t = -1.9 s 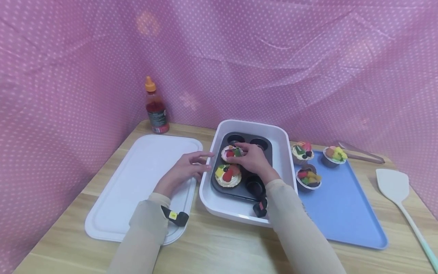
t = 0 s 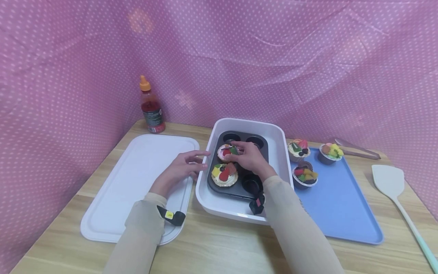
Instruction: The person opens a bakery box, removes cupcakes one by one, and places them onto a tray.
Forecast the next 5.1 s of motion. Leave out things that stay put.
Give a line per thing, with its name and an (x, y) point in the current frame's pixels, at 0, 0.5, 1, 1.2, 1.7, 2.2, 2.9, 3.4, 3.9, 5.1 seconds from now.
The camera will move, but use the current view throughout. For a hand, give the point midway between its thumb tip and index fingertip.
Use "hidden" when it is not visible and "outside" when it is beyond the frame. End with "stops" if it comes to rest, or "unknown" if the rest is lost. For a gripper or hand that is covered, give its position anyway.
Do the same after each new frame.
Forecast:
pink-frosted cupcake with strawberry and green leaf: (228, 153) (228, 153) (228, 153) (228, 153) (228, 153) (228, 153) (229, 150) (229, 150) (230, 149) (239, 144)
right hand: (224, 150) (225, 149) (225, 149) (225, 149) (225, 149) (226, 149) (227, 145) (227, 144) (228, 144) (238, 139)

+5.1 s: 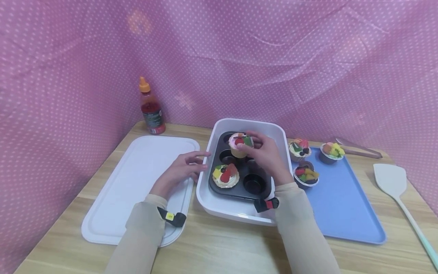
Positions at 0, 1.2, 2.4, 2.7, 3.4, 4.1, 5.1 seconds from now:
pink-frosted cupcake with strawberry and green leaf: (240, 144) (244, 137) (320, 138) (337, 145) (356, 157) (349, 170) (345, 179)
right hand: (238, 139) (244, 132) (321, 135) (339, 141) (357, 153) (349, 165) (344, 173)

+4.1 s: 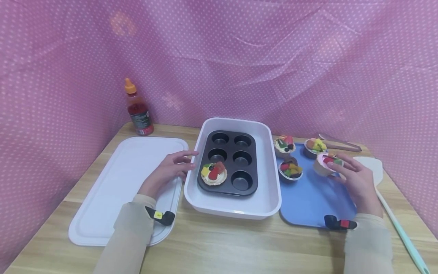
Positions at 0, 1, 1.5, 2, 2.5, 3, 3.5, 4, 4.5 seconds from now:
pink-frosted cupcake with strawberry and green leaf: (328, 164) (325, 172) stops
right hand: (329, 159) (325, 167) (327, 168) (336, 161) (337, 152) unknown

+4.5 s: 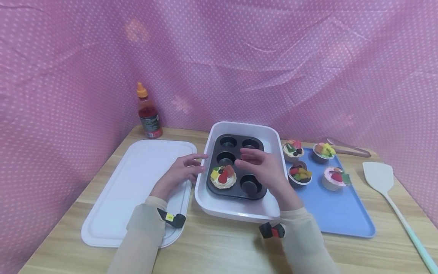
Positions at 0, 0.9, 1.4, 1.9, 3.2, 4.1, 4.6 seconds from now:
right hand: (236, 156) (223, 167) stops

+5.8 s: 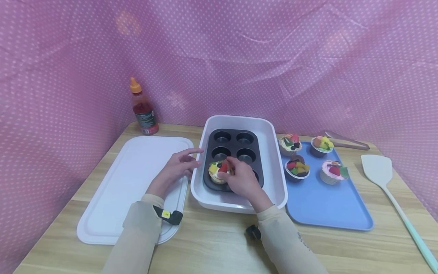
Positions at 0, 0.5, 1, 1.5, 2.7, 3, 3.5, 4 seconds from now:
cream-frosted cupcake with yellow star and red fruit: (220, 172) (220, 172) (220, 169) (220, 169) (221, 169) (221, 168) (228, 163) (242, 156)
right hand: (220, 166) (220, 166) (220, 163) (221, 162) (221, 162) (222, 161) (231, 155) (244, 148)

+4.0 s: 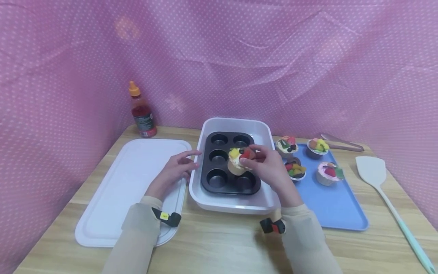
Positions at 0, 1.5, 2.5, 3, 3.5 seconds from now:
cream-frosted cupcake with yellow star and red fruit: (240, 161) (296, 176) (303, 191) (302, 196) (301, 198)
right hand: (242, 153) (298, 168) (303, 185) (302, 189) (300, 192)

